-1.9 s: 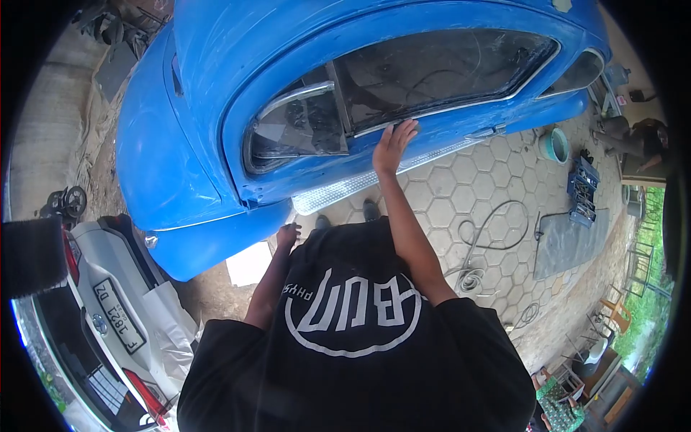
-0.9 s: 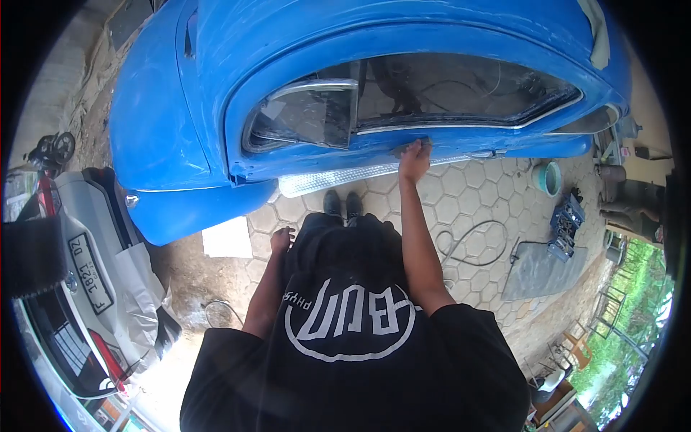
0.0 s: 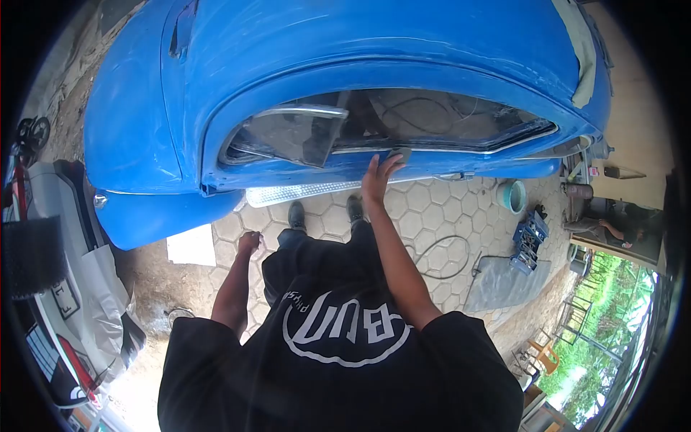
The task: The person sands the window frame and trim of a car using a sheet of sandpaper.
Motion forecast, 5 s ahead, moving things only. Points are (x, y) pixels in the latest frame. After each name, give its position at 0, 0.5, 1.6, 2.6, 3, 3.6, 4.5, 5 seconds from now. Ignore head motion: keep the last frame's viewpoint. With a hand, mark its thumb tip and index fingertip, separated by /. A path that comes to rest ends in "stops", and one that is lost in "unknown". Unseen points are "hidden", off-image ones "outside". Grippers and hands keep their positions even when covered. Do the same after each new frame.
gray sandpaper sheet: (398, 157) (478, 164) (463, 160) (341, 164) (393, 158) (375, 158) (416, 156) (459, 160)
left hand: (259, 232)/(262, 237) (322, 222)/(323, 226) (328, 226)/(329, 231) (285, 234)/(289, 238) (274, 235)/(280, 237) (278, 224)/(283, 228) (295, 230)/(297, 234) (313, 235)/(314, 238)
right hand: (378, 156)/(403, 155) (470, 159)/(484, 158) (456, 158)/(463, 152) (335, 178)/(330, 159) (381, 173)/(373, 155) (367, 172)/(352, 160) (407, 170)/(400, 155) (451, 170)/(449, 155)

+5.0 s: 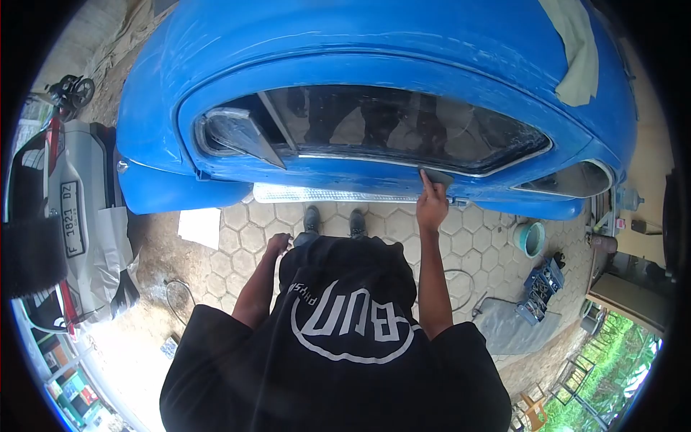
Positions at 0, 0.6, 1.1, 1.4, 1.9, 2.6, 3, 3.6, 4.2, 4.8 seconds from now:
gray sandpaper sheet: (437, 178) (497, 192) (533, 179) (559, 171) (517, 182) (474, 184) (454, 183) (401, 171) (354, 165) (453, 181)
left hand: (289, 235)/(292, 238) (310, 234)/(312, 240) (304, 230)/(308, 234) (307, 227)/(310, 231) (350, 190)/(356, 193) (464, 183)/(456, 187) (443, 179)/(440, 184) (384, 166)/(379, 178) (336, 161)/(338, 173) (439, 174)/(430, 183)
right hand: (428, 189)/(424, 171) (485, 196)/(487, 179) (523, 180)/(525, 163) (547, 175)/(551, 156) (505, 182)/(510, 169) (471, 200)/(473, 185) (467, 194)/(468, 194) (413, 177)/(413, 185) (368, 167)/(374, 177) (469, 184)/(468, 196)

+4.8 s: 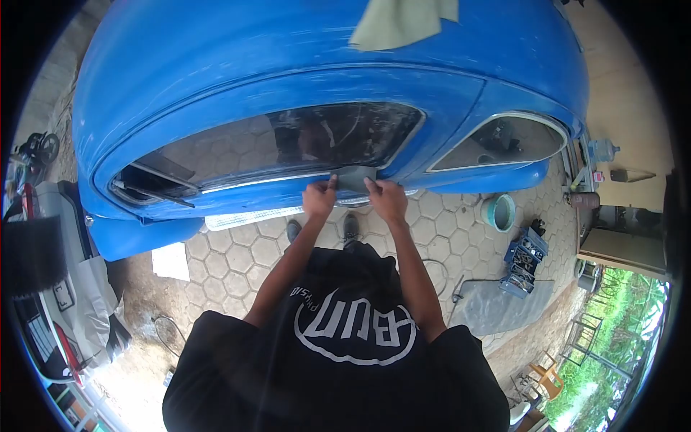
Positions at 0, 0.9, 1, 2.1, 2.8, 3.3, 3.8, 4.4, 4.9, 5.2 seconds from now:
gray sandpaper sheet: (353, 180) (415, 160) (422, 158) (436, 150) (450, 149) (424, 135) (351, 151) (318, 114) (240, 119) (315, 96)
left hand: (335, 176)/(332, 187) (398, 153)/(394, 167) (402, 149)/(390, 155) (449, 184)/(428, 130) (466, 163)/(426, 121) (413, 138)/(415, 118) (337, 174)/(320, 142) (346, 132)/(338, 98) (292, 132)/(263, 103) (340, 132)/(325, 91)
right hand: (367, 180)/(374, 191) (433, 169)/(437, 184) (440, 166)/(442, 181) (394, 220)/(396, 215) (402, 256)/(401, 252) (403, 246)/(401, 244) (407, 250)/(406, 249) (403, 240)/(402, 240) (395, 244)/(395, 245) (388, 244)/(390, 245)

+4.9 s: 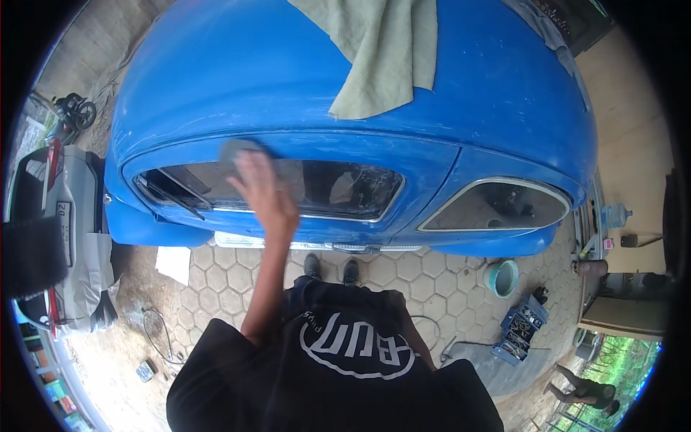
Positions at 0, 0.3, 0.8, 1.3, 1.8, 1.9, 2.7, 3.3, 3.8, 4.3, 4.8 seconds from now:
gray sandpaper sheet: (247, 159) (307, 151) (313, 151) (352, 149) (403, 153) (431, 158) (412, 174) (402, 161) (408, 208) (375, 162) (331, 152)
left hand: (287, 177)/(266, 149) (323, 185)/(315, 148) (331, 183)/(326, 145) (355, 185)/(365, 149) (424, 189)/(427, 155) (446, 189)/(450, 157) (425, 200)/(424, 170) (420, 198)/(422, 166) (416, 225)/(421, 198) (405, 194)/(401, 161) (360, 174)/(356, 138)
right hand: (383, 294)/(384, 296) (377, 294)/(379, 295) (377, 294)/(377, 293) (381, 298)/(382, 297) (406, 308)/(408, 307) (415, 301)/(416, 300) (426, 292)/(426, 292) (412, 299)/(413, 297) (404, 295)/(407, 295) stops

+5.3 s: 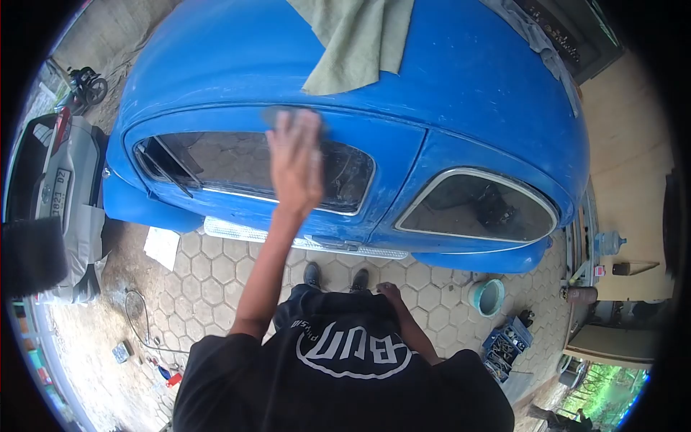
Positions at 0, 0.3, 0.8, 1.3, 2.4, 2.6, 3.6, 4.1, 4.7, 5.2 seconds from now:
gray sandpaper sheet: (294, 122) (261, 120) (246, 121) (280, 125) (275, 123) (333, 128) (329, 128) (210, 126) (147, 129) (138, 128)
left hand: (311, 148)/(312, 114) (279, 142)/(280, 111) (267, 143)/(266, 112) (301, 153)/(296, 121) (298, 147)/(287, 116) (355, 154)/(349, 119) (357, 157)/(346, 124) (233, 140)/(218, 116) (166, 135)/(155, 118) (150, 133)/(139, 121)
right hand: (376, 286)/(377, 284) (373, 280)/(374, 282) (376, 282)/(377, 281) (376, 290)/(377, 289) (375, 282)/(377, 282) (375, 289)/(378, 284) (403, 296)/(401, 297) (385, 279)/(383, 279) (336, 295)/(340, 291) (329, 275)/(329, 269)

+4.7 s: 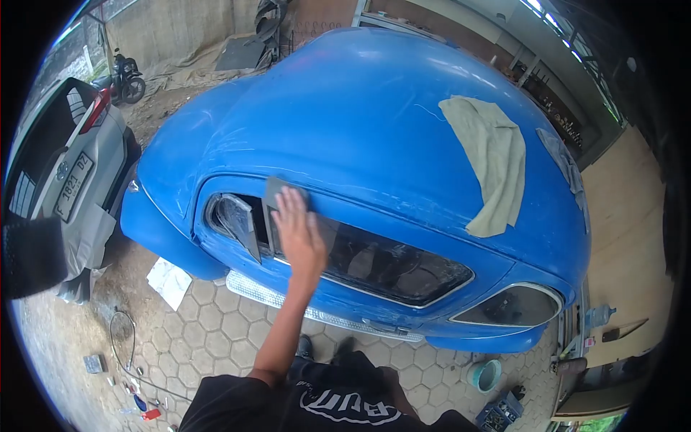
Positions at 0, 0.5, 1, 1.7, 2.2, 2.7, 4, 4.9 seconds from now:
gray sandpaper sheet: (286, 197) (267, 188) (245, 186) (198, 201) (199, 215) (199, 215) (196, 243) (226, 166)
left hand: (314, 215)/(300, 189) (285, 202)/(268, 180) (258, 192)/(241, 175) (207, 212)/(201, 195) (205, 224)/(202, 207) (205, 225)/(201, 208) (190, 242)/(198, 243) (188, 198)/(190, 190)
right hand: (374, 371)/(377, 368) (368, 353)/(367, 348) (360, 340)/(359, 341) (309, 334)/(311, 336) (289, 336)/(293, 339) (292, 334)/(295, 338) (207, 254)/(210, 260) (223, 180)/(223, 167)

